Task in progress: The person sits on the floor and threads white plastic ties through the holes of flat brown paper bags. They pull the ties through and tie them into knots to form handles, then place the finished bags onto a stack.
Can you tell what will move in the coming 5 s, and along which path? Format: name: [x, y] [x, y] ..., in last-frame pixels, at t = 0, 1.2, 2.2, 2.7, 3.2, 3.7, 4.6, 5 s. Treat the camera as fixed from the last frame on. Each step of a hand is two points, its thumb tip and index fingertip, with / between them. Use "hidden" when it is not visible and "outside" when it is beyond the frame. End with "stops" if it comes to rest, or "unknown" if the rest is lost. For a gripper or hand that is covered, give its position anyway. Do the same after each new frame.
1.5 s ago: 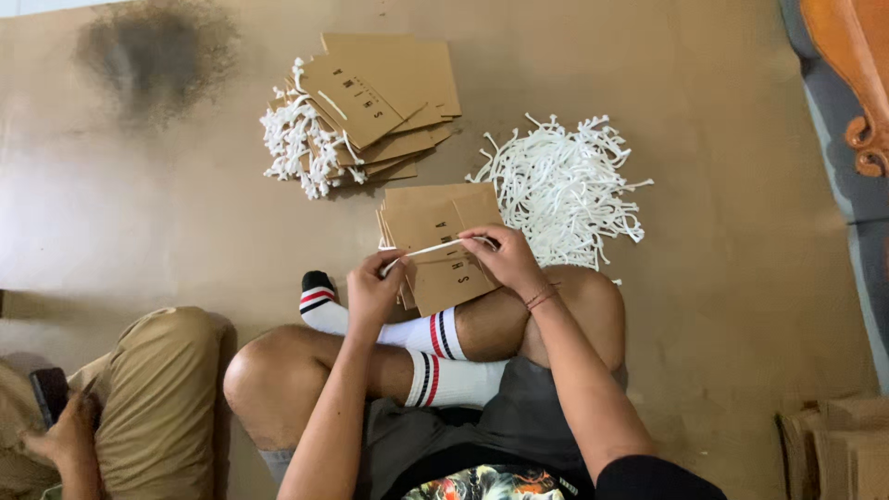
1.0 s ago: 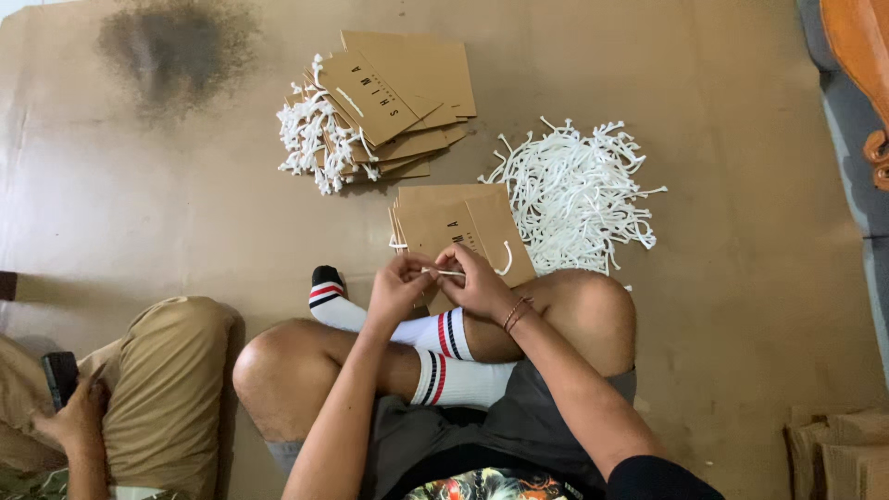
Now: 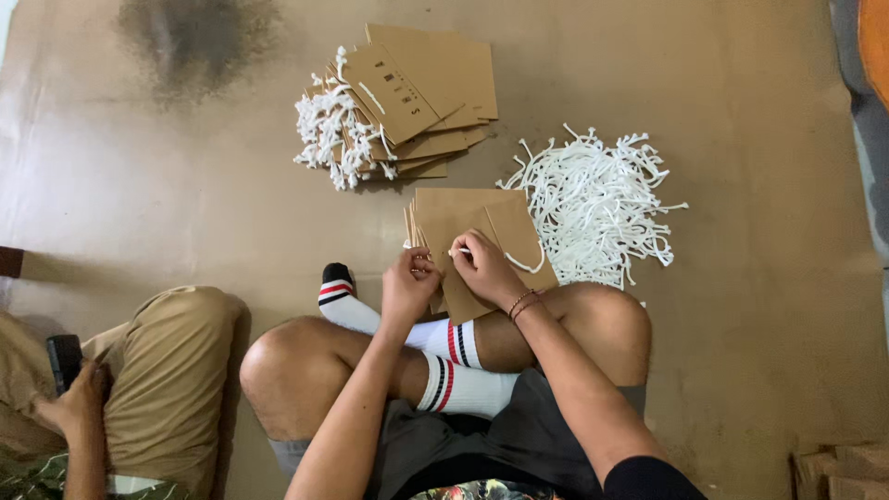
brown paper bag: [489, 256] [490, 256] [488, 262] [488, 266] [475, 263] [482, 259] [471, 262] [471, 259]
white cord: [507, 258] [503, 265] [461, 274] [462, 257] [455, 263] stops
left hand: [437, 273]/[429, 254] [439, 273]/[436, 273] [453, 282]/[454, 267] [456, 264]/[455, 258] [455, 278]/[454, 275] [449, 272]/[451, 268] [457, 272]/[454, 268] [448, 271]/[447, 265]
right hand: [455, 252]/[457, 251] [451, 275]/[440, 267] [462, 279]/[458, 274] [465, 265]/[458, 256] [459, 273]/[459, 273] [456, 270]/[453, 261] [462, 263]/[460, 266] [456, 264]/[451, 250]

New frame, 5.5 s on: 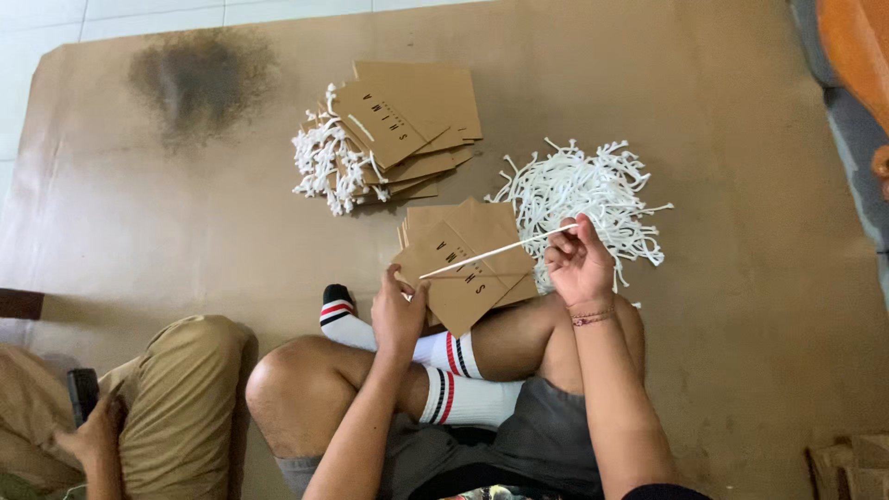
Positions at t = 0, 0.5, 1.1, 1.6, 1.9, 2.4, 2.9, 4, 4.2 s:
white cord: [497, 250] [477, 246] [496, 236] [455, 267] [456, 271] [453, 272] [452, 269] [441, 261] [442, 265]
left hand: [427, 284]/[400, 267] [437, 295]/[414, 256] [422, 281]/[413, 269] [454, 290]/[454, 278] [452, 296]/[451, 285] [441, 304]/[434, 289] [425, 298]/[426, 287] [444, 293]/[441, 296] [442, 295]/[434, 300]
right hand: [581, 223]/[580, 221] [448, 284]/[445, 256] [572, 224]/[575, 212] [448, 291]/[446, 287] [451, 299]/[448, 286] [447, 304]/[445, 302] [441, 291]/[445, 291] [450, 300]/[448, 297] [453, 299]/[449, 293]

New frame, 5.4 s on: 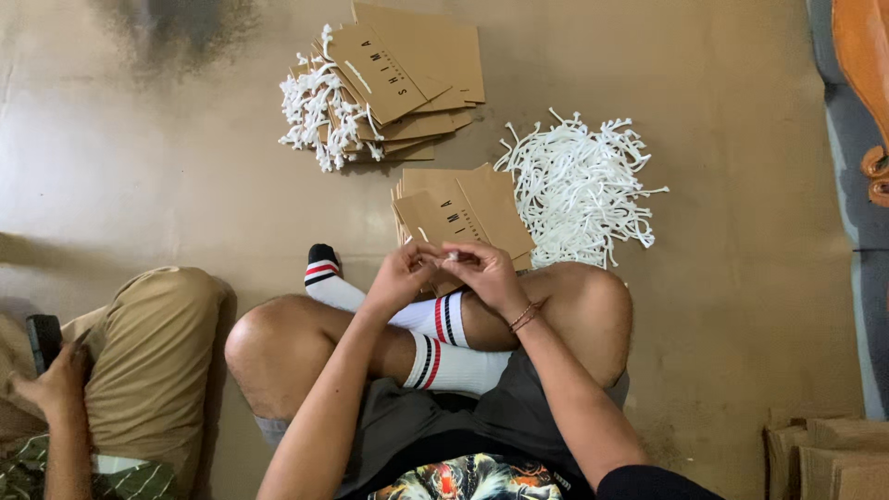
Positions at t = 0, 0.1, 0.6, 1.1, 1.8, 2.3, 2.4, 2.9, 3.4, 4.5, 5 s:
brown paper bag: [463, 225] [465, 224] [465, 222] [467, 221] [465, 228] [472, 232] [470, 233] [471, 239] [476, 236] [401, 75] [444, 43]
white cord: [442, 251] [434, 251] [440, 247] [435, 246] [441, 253] [421, 257] [420, 266] [433, 283] [438, 268] [357, 77] [405, 30]
brown paper bag: [428, 181] [428, 181] [428, 181] [428, 181] [428, 181] [428, 181] [428, 181] [428, 181] [428, 181] [428, 181] [463, 226]
left hand: [441, 265]/[442, 249] [437, 269]/[432, 245] [439, 257]/[438, 252] [437, 256]/[440, 253] [451, 260]/[449, 256] [414, 262]/[402, 256] [412, 263]/[407, 241] [421, 248]/[415, 243] [436, 255]/[432, 262] [355, 147]/[339, 141] [429, 253]/[425, 237]
right hand: [443, 267]/[443, 246] [443, 262]/[443, 251] [446, 258]/[438, 254] [443, 254]/[442, 252] [457, 251]/[453, 253] [433, 272]/[443, 252] [437, 271]/[443, 251] [442, 278]/[433, 269] [446, 264]/[437, 262] [530, 200]/[528, 193] [514, 215]/[511, 210]

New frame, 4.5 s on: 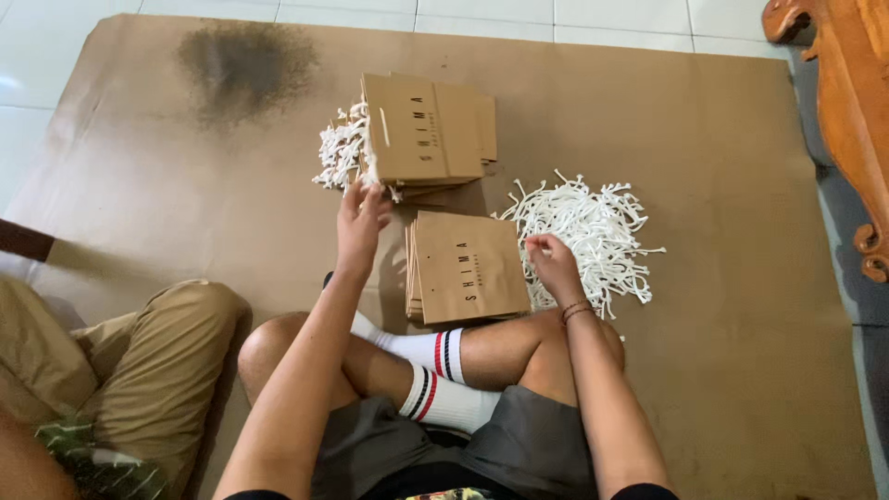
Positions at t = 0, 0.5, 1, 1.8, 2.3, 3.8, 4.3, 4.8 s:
brown paper bag: [421, 131] [457, 109] stops
white cord: [383, 129] [427, 97] stops
white cord: hidden hidden hidden [498, 257] [472, 265] [485, 289] [491, 292] [492, 276]
left hand: [375, 186]/[362, 181] [432, 286]/[430, 271] [425, 290]/[419, 266] [432, 302]/[414, 267] [431, 294]/[421, 258] [456, 291]/[452, 280] [445, 289]/[435, 276] [422, 279]/[419, 267]
right hand: [529, 246]/[529, 240] [514, 259]/[512, 255] [523, 275]/[526, 271] [491, 258]/[491, 247] [475, 263]/[473, 264] [456, 292]/[452, 282] [450, 288]/[449, 286] [438, 267]/[439, 268]

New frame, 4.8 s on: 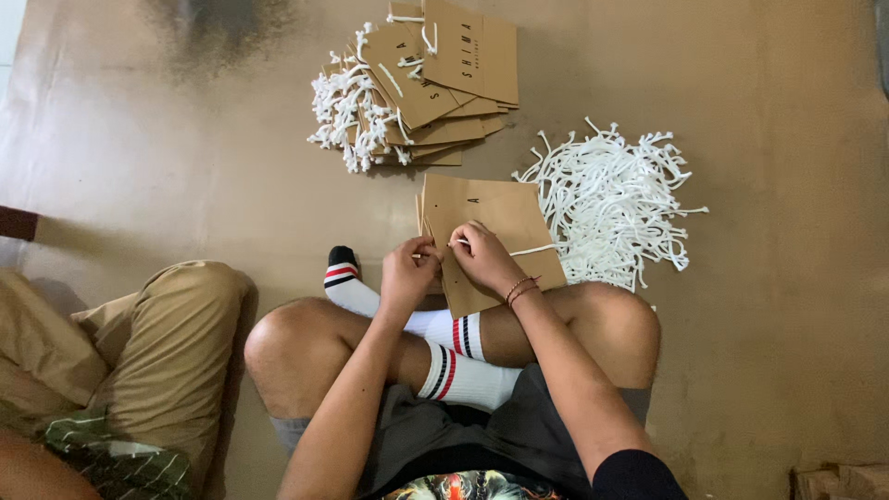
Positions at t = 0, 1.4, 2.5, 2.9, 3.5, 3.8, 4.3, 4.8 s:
brown paper bag: [500, 256] [499, 254] [487, 259] [485, 256] [484, 257] [481, 254] [473, 256] [485, 246]
white cord: [514, 253] [427, 245] [468, 253] [465, 251] [465, 255] [467, 257] [457, 255] [495, 238]
left hand: [437, 257]/[432, 242] [392, 243]/[394, 242] [468, 268]/[469, 260] [458, 262]/[461, 260] [470, 263]/[469, 257] [471, 263]/[468, 258] [443, 285]/[423, 254] [437, 259]/[432, 236]
right hand: [454, 244]/[455, 244] [465, 261]/[458, 255] [470, 262]/[464, 250] [471, 258]/[468, 258] [477, 255]/[472, 260] [481, 250]/[475, 252] [472, 272]/[467, 253] [510, 245]/[511, 234]

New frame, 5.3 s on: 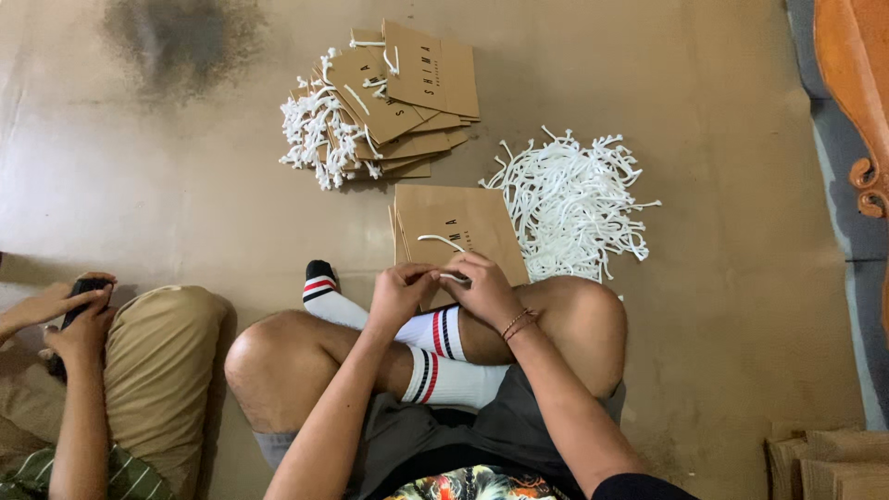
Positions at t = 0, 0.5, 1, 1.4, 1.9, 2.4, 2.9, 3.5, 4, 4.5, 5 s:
white cord: [451, 246] [454, 247] [452, 246] [454, 248] [452, 254] [444, 250] [440, 251] [437, 251] [444, 244] [438, 263] [435, 276]
left hand: [439, 275]/[439, 267] [428, 280]/[422, 259] [426, 285]/[421, 271] [410, 276]/[413, 270] [416, 275]/[421, 271] [428, 278]/[425, 283] [428, 282]/[426, 282] [429, 287]/[423, 287] [430, 285]/[416, 291] [420, 268]/[429, 264] [432, 290]/[433, 264]
right hand: [437, 280]/[440, 271] [430, 281]/[432, 274] [433, 275]/[434, 276] [431, 277]/[434, 276] [427, 285]/[429, 283] [438, 282]/[433, 281] [437, 282]/[430, 279] [442, 281]/[423, 270] [451, 278]/[438, 271] [443, 274]/[436, 241] [443, 275]/[440, 266]

